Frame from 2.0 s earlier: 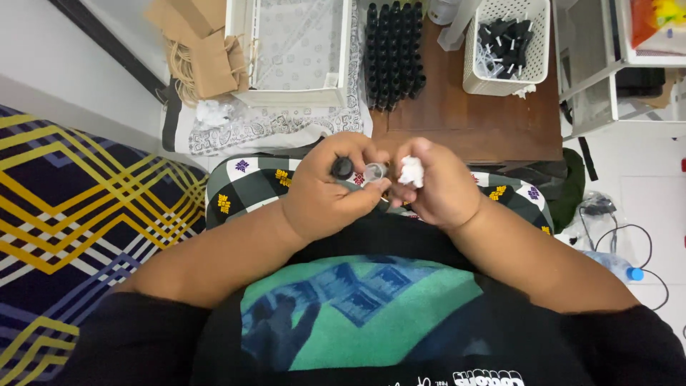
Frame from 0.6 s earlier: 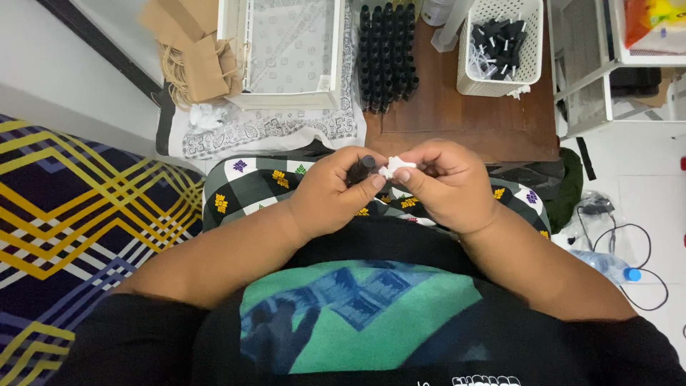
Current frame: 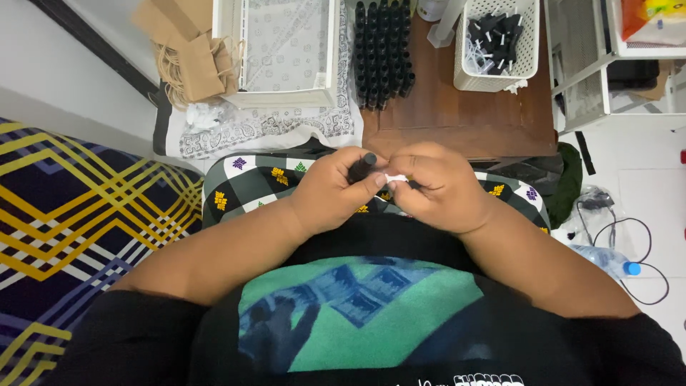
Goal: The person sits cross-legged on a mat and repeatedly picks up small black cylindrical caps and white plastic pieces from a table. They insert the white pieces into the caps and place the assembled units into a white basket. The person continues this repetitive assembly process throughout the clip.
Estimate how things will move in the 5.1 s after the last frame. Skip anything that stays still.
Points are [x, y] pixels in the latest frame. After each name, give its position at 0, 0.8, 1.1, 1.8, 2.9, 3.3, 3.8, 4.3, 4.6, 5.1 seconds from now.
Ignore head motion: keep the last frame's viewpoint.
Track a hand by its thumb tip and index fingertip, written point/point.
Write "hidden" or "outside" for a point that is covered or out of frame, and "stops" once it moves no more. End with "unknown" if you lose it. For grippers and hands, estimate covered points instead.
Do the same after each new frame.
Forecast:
black spray pump head: [362, 166] [357, 158] [361, 170] [359, 157] [362, 169] [363, 176] [363, 176] [356, 153] [362, 152] [369, 151]
crumpled white tissue: [396, 179] [385, 165] [384, 174] [391, 173] [395, 171] [399, 169] [396, 171] [391, 158] [396, 166] [400, 166]
small clear plastic cap: [379, 175] [372, 164] [377, 174] [380, 170] [387, 170] [390, 170] [387, 171] [380, 157] [387, 164] [392, 164]
left hand: [384, 174]/[383, 162] [380, 171]/[379, 152] [386, 177]/[380, 162] [385, 161]/[384, 167] [392, 173]/[387, 161] [394, 179]/[393, 157] [390, 179]/[391, 156] [383, 156]/[383, 152] [389, 158]/[388, 166] [396, 157]/[394, 162]
right hand: [385, 180]/[383, 174] [396, 172]/[395, 160] [393, 174]/[388, 171] [395, 178]/[395, 170] [407, 176]/[407, 174] [408, 172]/[407, 169] [403, 177]/[408, 173] [406, 169]/[408, 149] [409, 168]/[403, 161] [407, 175]/[411, 168]

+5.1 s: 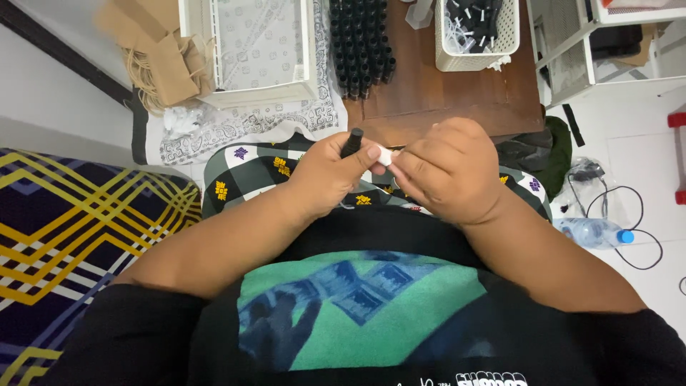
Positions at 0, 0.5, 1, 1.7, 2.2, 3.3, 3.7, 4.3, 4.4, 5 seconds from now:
black spray pump head: [352, 143] [356, 144] [366, 166] [374, 168] [372, 158] [381, 154] [361, 134] [320, 117] [302, 112] [259, 107]
crumpled white tissue: [385, 157] [389, 156] [397, 159] [400, 158] [398, 152] [409, 151] [429, 135] [371, 118] [385, 86] hidden
small clear plastic cap: [377, 154] [381, 154] [389, 159] [393, 160] [393, 152] [403, 151] [381, 139] [342, 120] [358, 87] hidden
thin translucent dip tube: [378, 188] hidden hidden hidden hidden hidden hidden hidden hidden [297, 143]
left hand: [380, 147]/[379, 153] [384, 146]/[383, 157] [398, 167]/[397, 145] [396, 169]/[403, 145] [393, 159]/[397, 139] [400, 156]/[404, 139] [386, 139]/[381, 130] [333, 122]/[338, 122] [313, 111]/[323, 117] [256, 117]/[271, 109]
right hand: [392, 165]/[396, 158] [396, 162]/[400, 158] [403, 162]/[409, 162] [410, 159]/[412, 155] [404, 155]/[403, 149] [419, 149]/[414, 141] [432, 132]/[424, 127] [344, 126]/[347, 112] [355, 92]/[354, 77] [465, 43]/[467, 40]

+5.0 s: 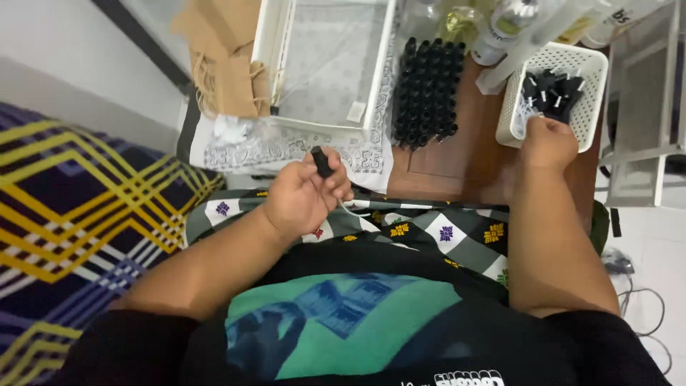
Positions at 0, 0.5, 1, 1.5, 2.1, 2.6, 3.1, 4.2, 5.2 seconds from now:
black spray pump head: [322, 162] [314, 176] [305, 181] [311, 194] [342, 190] [414, 222] [416, 221] [422, 226] [435, 236]
crumpled white tissue: hidden hidden hidden hidden [486, 191] [428, 227] [431, 238] [451, 267] [455, 231]
thin translucent dip tube: [349, 207] [356, 215] [353, 228] [353, 242] [399, 235] [446, 277] [439, 273] [446, 264] [498, 208]
left hand: [316, 170]/[333, 167] [298, 157]/[316, 169] [289, 163]/[305, 174] [299, 176]/[310, 185] [345, 182]/[354, 186] [422, 234]/[428, 213] [423, 232]/[429, 215] [427, 229]/[432, 217] [439, 248]/[433, 223]
right hand: [535, 122]/[538, 119] [494, 140]/[502, 138] [477, 178]/[479, 178] [482, 184]/[485, 185] [486, 201]/[485, 189] [433, 233]/[426, 220] [438, 246]/[431, 234] [449, 277]/[444, 273] [453, 240]/[452, 228]

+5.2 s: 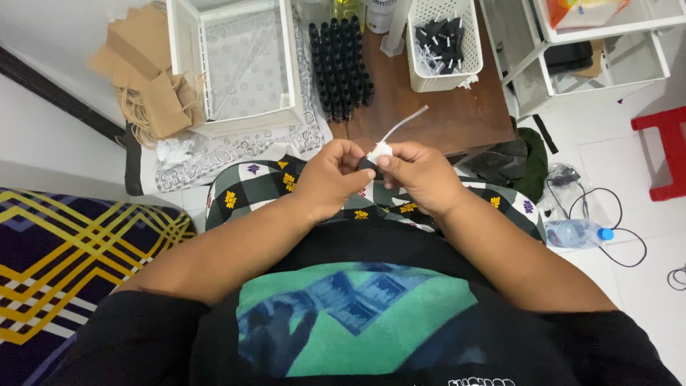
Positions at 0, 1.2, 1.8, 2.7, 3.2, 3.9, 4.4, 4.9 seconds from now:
black spray pump head: [367, 165] [363, 169] [369, 178] [371, 180] [365, 170] [370, 171] [368, 168] [364, 163]
crumpled white tissue: [379, 152] [386, 151] [404, 153] [438, 132] [455, 122] [399, 172] [400, 168] [394, 164]
thin translucent dip tube: [405, 120] [406, 123] [410, 130] [414, 154] [407, 142] [414, 140] [412, 143] [402, 134]
left hand: [372, 173]/[361, 155] [373, 173]/[379, 158] [372, 181]/[382, 173] [373, 184]/[380, 179] [365, 171]/[377, 162] [371, 175]/[377, 171] [367, 171]/[374, 166] [364, 165]/[372, 158]
right hand: [379, 159]/[377, 153] [390, 158]/[384, 156] [399, 157]/[399, 152] [436, 136]/[436, 136] [458, 123]/[448, 123] [392, 153]/[392, 159] [393, 151]/[392, 156] [392, 152]/[392, 148]

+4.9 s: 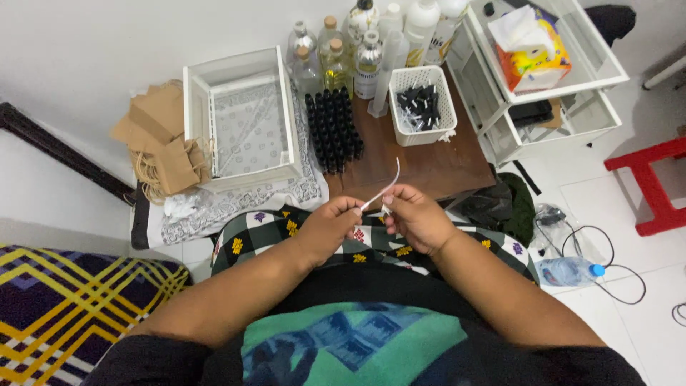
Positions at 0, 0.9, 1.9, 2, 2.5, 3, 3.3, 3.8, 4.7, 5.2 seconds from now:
black spray pump head: [358, 210] [357, 226] [297, 194] [294, 191] [292, 190] [305, 204] [307, 205] [315, 208] [327, 204] [327, 211]
crumpled white tissue: [386, 210] hidden hidden hidden hidden [328, 190] [324, 195] [330, 202] [339, 198] [342, 205]
thin translucent dip tube: [391, 183] [413, 166] [421, 109] [423, 102] hidden hidden hidden hidden hidden hidden
left hand: [359, 212]/[366, 205] [358, 228]/[365, 231] [297, 196]/[301, 189] [295, 193]/[296, 186] [292, 194]/[287, 189] [309, 208]/[308, 197] [313, 204]/[311, 195] [315, 207]/[314, 203] [329, 210]/[326, 199] [331, 207]/[330, 219]
right hand: [384, 199]/[383, 196] [402, 184]/[398, 187] [421, 127]/[422, 130] [423, 120]/[425, 125] [410, 111]/[414, 115] [331, 201]/[322, 183] [330, 209]/[319, 187] [334, 214]/[327, 196] [339, 201]/[334, 200] [338, 204]/[335, 204]

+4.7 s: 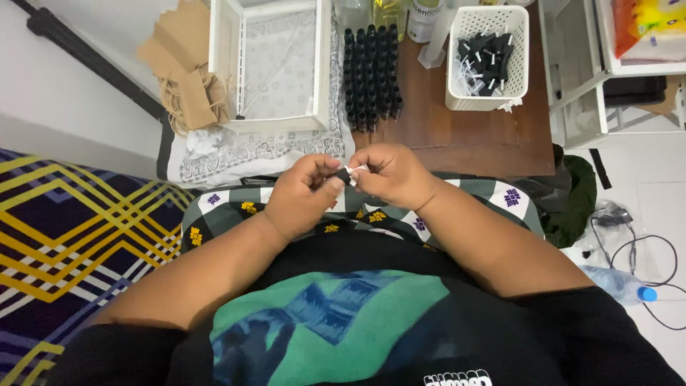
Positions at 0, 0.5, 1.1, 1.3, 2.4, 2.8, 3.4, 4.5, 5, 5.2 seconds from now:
black spray pump head: [341, 176] [340, 183] [336, 185] [339, 187] [327, 159] [334, 165] [327, 188] [334, 189] [414, 109] [485, 58]
crumpled white tissue: [355, 172] [357, 179] [353, 179] [353, 183] [359, 151] [334, 180] [331, 200] [340, 199] [413, 119] [474, 62]
left hand: [341, 183]/[342, 169] [344, 180]/[343, 192] [346, 196]/[339, 180] [341, 185]/[346, 199] [321, 158]/[333, 146] [334, 167]/[339, 157] [330, 181]/[341, 171] [339, 193]/[326, 174] [337, 163]/[334, 159] [328, 170]/[325, 168]
right hand: [354, 175]/[348, 173] [352, 178]/[349, 178] [351, 183]/[346, 182] [346, 185]/[347, 183] [356, 153]/[356, 145] [334, 183]/[326, 170] [332, 201]/[330, 195] [335, 203]/[338, 198] [415, 130]/[416, 116] [478, 68]/[479, 62]

